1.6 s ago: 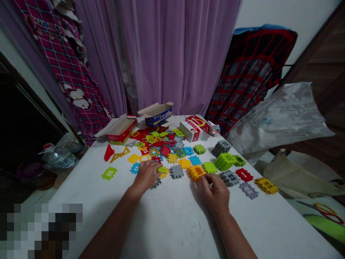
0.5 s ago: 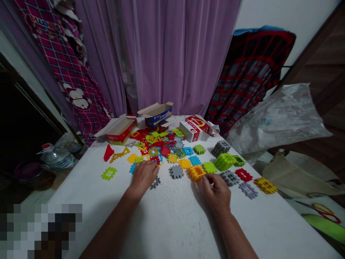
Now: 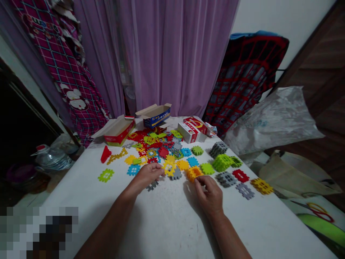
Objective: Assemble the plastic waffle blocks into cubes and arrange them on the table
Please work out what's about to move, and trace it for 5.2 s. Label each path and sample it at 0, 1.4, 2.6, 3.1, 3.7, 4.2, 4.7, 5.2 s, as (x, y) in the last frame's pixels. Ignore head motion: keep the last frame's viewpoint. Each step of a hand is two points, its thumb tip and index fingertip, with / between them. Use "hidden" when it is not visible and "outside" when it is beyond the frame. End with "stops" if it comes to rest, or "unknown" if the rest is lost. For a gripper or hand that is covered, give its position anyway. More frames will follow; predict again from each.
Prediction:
yellow window waffle block: (170, 167) (181, 181) (197, 170) stops
left hand: (165, 170)/(163, 172) (179, 185)/(181, 183) (167, 163)/(166, 165) (154, 156)/(152, 157) stops
right hand: (197, 180)/(196, 182) (190, 182)/(187, 180) (200, 176)/(205, 177) (198, 178)/(203, 178) (194, 179)/(203, 175) (194, 178)/(203, 176) (194, 176)/(202, 168) (196, 177)/(201, 172)

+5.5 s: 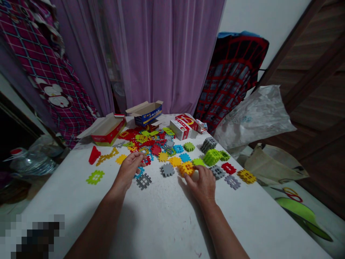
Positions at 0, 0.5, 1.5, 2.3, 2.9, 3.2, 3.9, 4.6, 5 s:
yellow window waffle block: (133, 149) (133, 149) (124, 148) (163, 169) (166, 180) (167, 171) (191, 166) (188, 167) (188, 167)
left hand: (144, 155)/(143, 155) (121, 158)/(123, 156) (123, 151)/(124, 153) (158, 169)/(156, 171) (164, 176)/(162, 173) (163, 172)/(159, 173) (155, 162)/(154, 166) (116, 157)/(116, 156) (119, 164)/(119, 159)
right hand: (188, 173)/(194, 169) (169, 187)/(168, 190) (163, 189)/(163, 194) (168, 184)/(171, 173) (173, 179)/(168, 175) (175, 178)/(176, 176) (191, 171)/(196, 171) (191, 172)/(197, 172) (185, 179)/(186, 181)

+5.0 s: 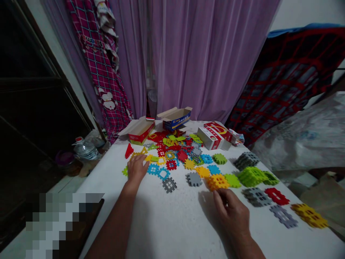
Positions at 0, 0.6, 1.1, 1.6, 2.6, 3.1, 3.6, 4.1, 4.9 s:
solid yellow waffle block: (149, 158) (147, 157) (159, 152) (187, 163) (204, 170) (206, 170) (206, 170) stops
left hand: (148, 161)/(148, 157) (146, 159)/(146, 156) (158, 155)/(155, 152) (184, 161)/(182, 156) (197, 168)/(201, 164) (203, 177)/(206, 168) (206, 176)/(205, 169) (159, 160)/(160, 158) (156, 158)/(159, 158)
right hand: (215, 193)/(216, 195) (207, 194)/(208, 196) (208, 194)/(208, 197) (218, 191)/(217, 194) (232, 187)/(231, 191) (233, 187)/(232, 191) (234, 187)/(232, 191) (226, 189)/(225, 193) (216, 193)/(216, 195)

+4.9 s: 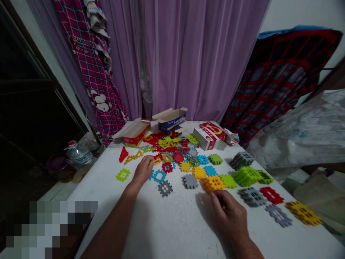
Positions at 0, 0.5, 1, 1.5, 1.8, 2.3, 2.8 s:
yellow open-frame waffle block: (157, 158) (155, 168) (156, 168) (166, 162) (195, 177) (199, 182) (216, 180)
left hand: (152, 161)/(154, 161) (150, 163)/(153, 161) (152, 168)/(152, 167) (164, 163)/(161, 164) (193, 181)/(188, 183) (199, 188)/(194, 189) (196, 183)/(192, 185)
right hand: (212, 196)/(213, 198) (211, 196)/(212, 198) (210, 196)/(211, 199) (207, 196)/(207, 199) (202, 195)/(205, 187) (202, 194)/(206, 189) (215, 189)/(222, 188)

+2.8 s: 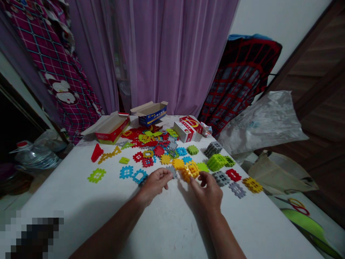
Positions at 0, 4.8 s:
pile of mixed-color waffle blocks: (152, 144) (154, 153)
left hand: (174, 174)/(171, 176) (173, 134)/(172, 131)

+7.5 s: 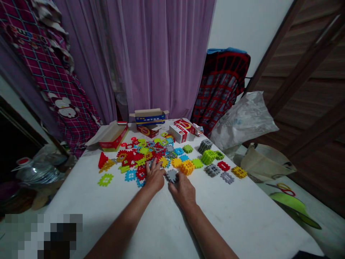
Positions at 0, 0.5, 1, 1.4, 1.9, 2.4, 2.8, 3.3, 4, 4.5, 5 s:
stack of solid gray waffle blocks: (172, 176) (172, 181) (172, 186) (172, 185) (172, 186) (172, 186) (172, 185) (172, 185) (202, 178) (226, 184) (245, 184)
left hand: (160, 177)/(165, 177) (168, 185)/(172, 172) (169, 194)/(174, 177) (169, 194)/(172, 177) (162, 195)/(166, 190) (166, 196)/(166, 183) (164, 192)/(166, 180) (164, 192)/(166, 180) (163, 192)/(165, 182) stops
right hand: (173, 183)/(176, 176) (173, 189)/(175, 180) (178, 195)/(176, 180) (180, 195)/(178, 179) (186, 195)/(180, 188) (184, 193)/(179, 184) (178, 195)/(176, 178) (176, 193)/(175, 179) (203, 185)/(207, 177) (225, 190)/(232, 184) (245, 188)/(253, 184)

